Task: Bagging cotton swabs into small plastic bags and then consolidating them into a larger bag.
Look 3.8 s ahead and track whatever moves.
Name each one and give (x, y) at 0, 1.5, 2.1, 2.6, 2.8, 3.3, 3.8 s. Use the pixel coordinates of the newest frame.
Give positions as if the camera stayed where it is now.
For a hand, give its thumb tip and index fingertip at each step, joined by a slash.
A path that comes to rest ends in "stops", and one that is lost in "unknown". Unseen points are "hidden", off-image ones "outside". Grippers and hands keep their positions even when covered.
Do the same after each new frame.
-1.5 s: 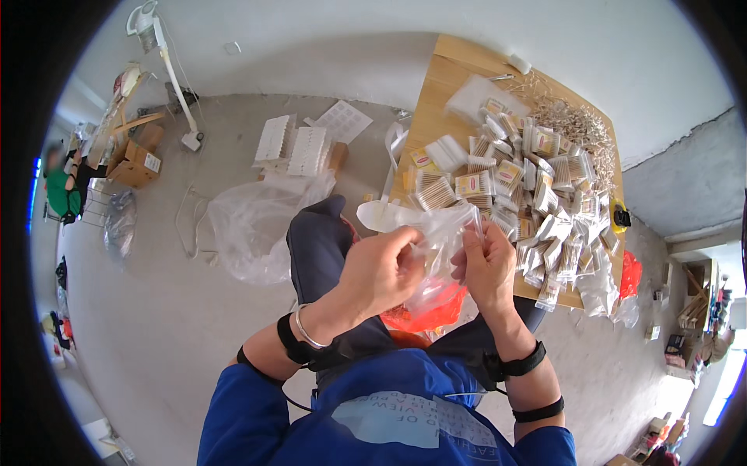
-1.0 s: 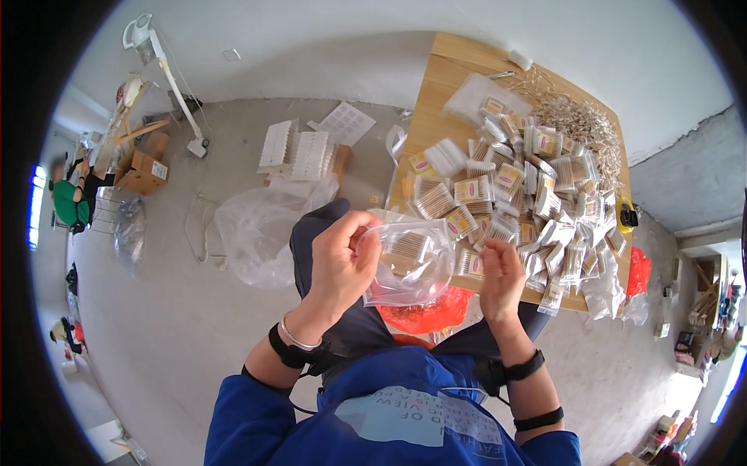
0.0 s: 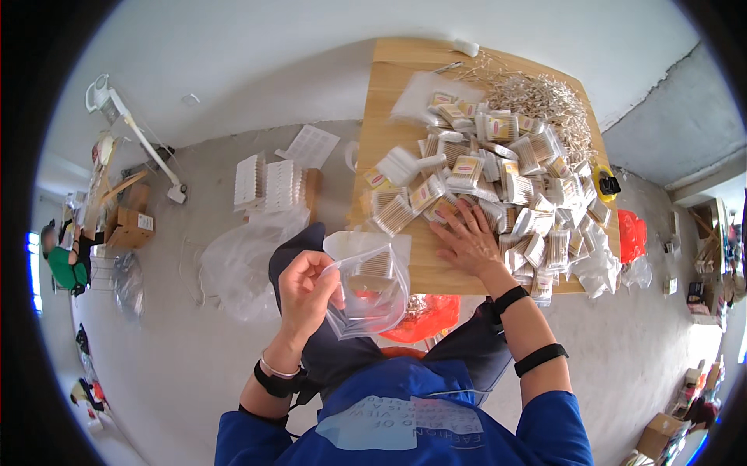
large clear zip bag: (368, 291) (353, 287) (355, 289) (356, 297) (358, 286) (366, 298) (372, 288)
left hand: (335, 269)/(334, 269) (390, 295)/(385, 288) (366, 278)/(371, 271) (370, 282)/(371, 275) (399, 304)/(399, 291) (348, 300)/(332, 281) (372, 321)/(358, 307)
right hand: (440, 254)/(435, 225) (368, 316)/(378, 302) (352, 335)/(359, 314) (377, 335)/(380, 316) (387, 318)/(394, 297) (403, 287)/(412, 266) (378, 294)/(373, 284)

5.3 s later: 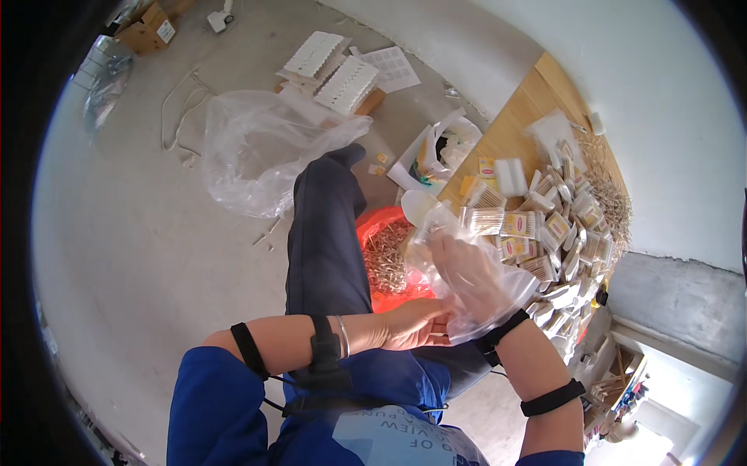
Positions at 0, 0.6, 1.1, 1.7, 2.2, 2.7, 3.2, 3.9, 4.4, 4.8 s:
large clear zip bag: (469, 277) (465, 295) (462, 294) (474, 282) (469, 273) (469, 273) (469, 273) (448, 273) (433, 244) (464, 238)
small packet of cotton swabs: (483, 221) (483, 221) (483, 221) (483, 221) (483, 221) (484, 224) (553, 224) (543, 296) (552, 309) (544, 305)
left hand: (454, 302)/(467, 314) (455, 352)/(456, 365) (447, 356)/(451, 366) (451, 333)/(462, 342) (448, 336)/(443, 346) (444, 327)/(433, 330) (474, 353)/(446, 323) (472, 302)/(463, 276) (424, 262)/(430, 251) (465, 239)/(483, 215)
right hand: (439, 255)/(441, 246) (442, 247)/(446, 240) (450, 250)/(450, 241) (500, 320)/(488, 309) (504, 223)/(505, 200) (490, 233)/(488, 202) (558, 238)/(562, 232) (554, 305)/(530, 262) (550, 314)/(543, 308) (544, 310)/(535, 306)

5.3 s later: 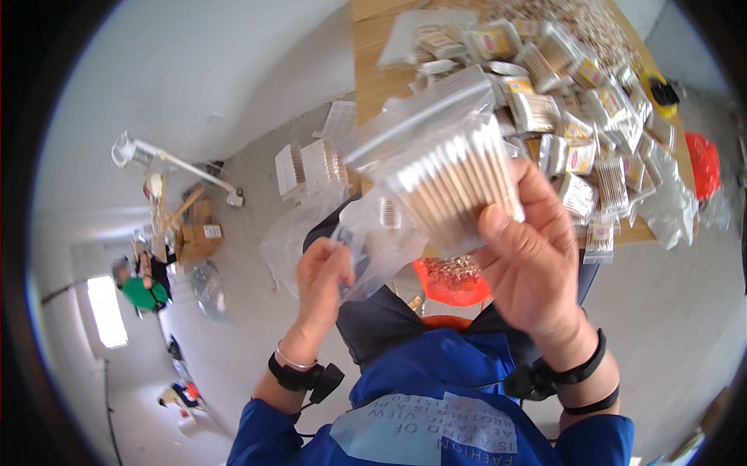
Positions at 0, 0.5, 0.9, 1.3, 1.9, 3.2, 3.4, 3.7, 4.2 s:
large clear zip bag: (376, 242) (403, 229) (401, 219) (424, 216) (440, 210) (452, 207) (450, 206) stops
small packet of cotton swabs: (449, 175) (388, 252) (392, 230) (405, 242) (380, 248) (386, 233) (382, 228) (380, 226) (376, 220)
left hand: (338, 251)/(341, 247) (349, 242)/(358, 244) (405, 258)/(393, 246) (421, 261)/(404, 245) (368, 247)/(360, 243) (385, 231)/(382, 224) (384, 229)/(378, 219) (386, 228)/(379, 216) (381, 220)/(378, 215)
right hand: (487, 201)/(482, 183) (404, 238)/(411, 238) (415, 228)/(418, 224) (423, 224)/(428, 217) (396, 239)/(397, 230) (397, 227)/(398, 221) (394, 222)/(395, 214) (391, 219)/(385, 201) (390, 217)/(388, 202)

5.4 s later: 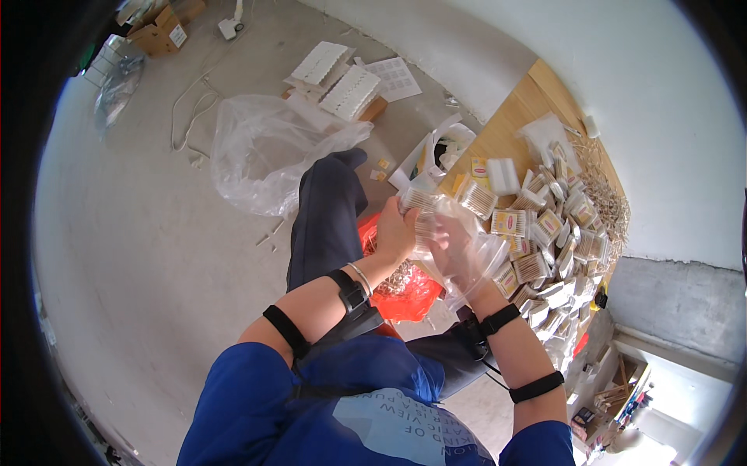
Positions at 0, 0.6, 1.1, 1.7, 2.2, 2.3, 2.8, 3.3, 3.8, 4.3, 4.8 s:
large clear zip bag: (455, 245) (475, 286) (464, 279) (463, 273) (468, 269) (471, 268) (478, 268) (477, 267) (474, 265) (474, 270) (472, 276)
left hand: (415, 208)/(405, 201) (451, 239)/(441, 229) (426, 242)/(415, 224) (464, 304)/(462, 315) (478, 314)/(479, 319) (485, 314)/(487, 320) (474, 304)/(467, 308) (415, 271)/(409, 255) (414, 275)/(406, 275) (425, 244)/(436, 229) (426, 248)/(446, 230)
right hand: (429, 242)/(436, 216) (455, 274)/(466, 247) (443, 269)/(456, 244) (448, 261)/(443, 248) (444, 252)/(448, 243) (444, 251)/(451, 245) (444, 250)/(457, 248) (446, 251)/(457, 248) (441, 251)/(454, 247) (440, 250)/(450, 248) (447, 244)/(452, 242)

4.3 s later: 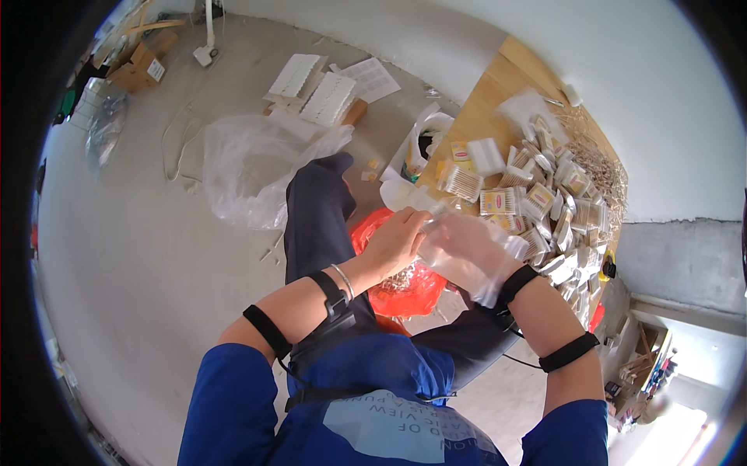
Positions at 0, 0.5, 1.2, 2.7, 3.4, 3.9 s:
large clear zip bag: (469, 254) (469, 261) (467, 263) (483, 234) (448, 224) (451, 224)
left hand: (415, 235)/(423, 218) (418, 239)/(434, 218) (424, 240)/(446, 215) (500, 268)/(513, 264) (448, 247)/(451, 235) (451, 239)/(459, 229)
right hand: (432, 239)/(443, 235) (439, 232)/(444, 230) (479, 273)/(490, 254) (511, 230)/(514, 224) (461, 260)/(461, 275) (442, 243)/(448, 242)

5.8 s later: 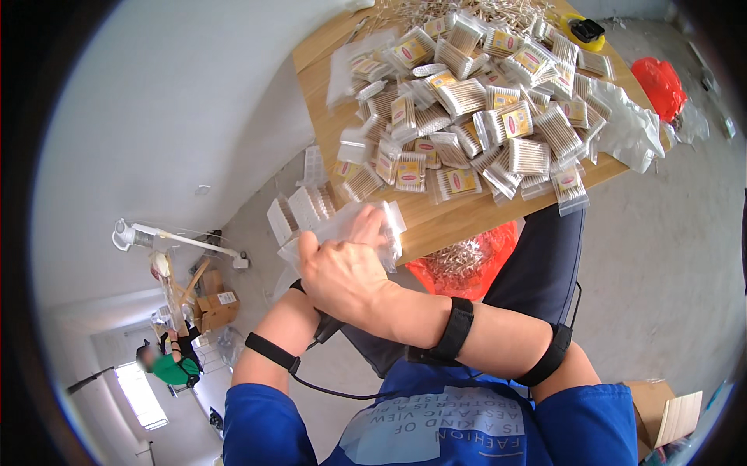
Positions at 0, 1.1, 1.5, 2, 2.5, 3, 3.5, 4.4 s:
large clear zip bag: (344, 239) (326, 256) (324, 263) (343, 251) (367, 245) (365, 228) (406, 210) (421, 219)
left hand: (386, 241)/(379, 224) (355, 249)/(364, 240) (316, 272)/(293, 263) (321, 275)/(316, 260) (321, 283)/(320, 264) (295, 260)/(296, 240) (374, 242)/(364, 227) (380, 236)/(368, 221)
right hand: (322, 271)/(321, 255) (339, 264)/(338, 236) (290, 268)/(275, 264) (358, 248)/(355, 246) (397, 246)/(396, 236) (400, 237)/(397, 223) (391, 235)/(385, 211) (388, 229)/(386, 214)

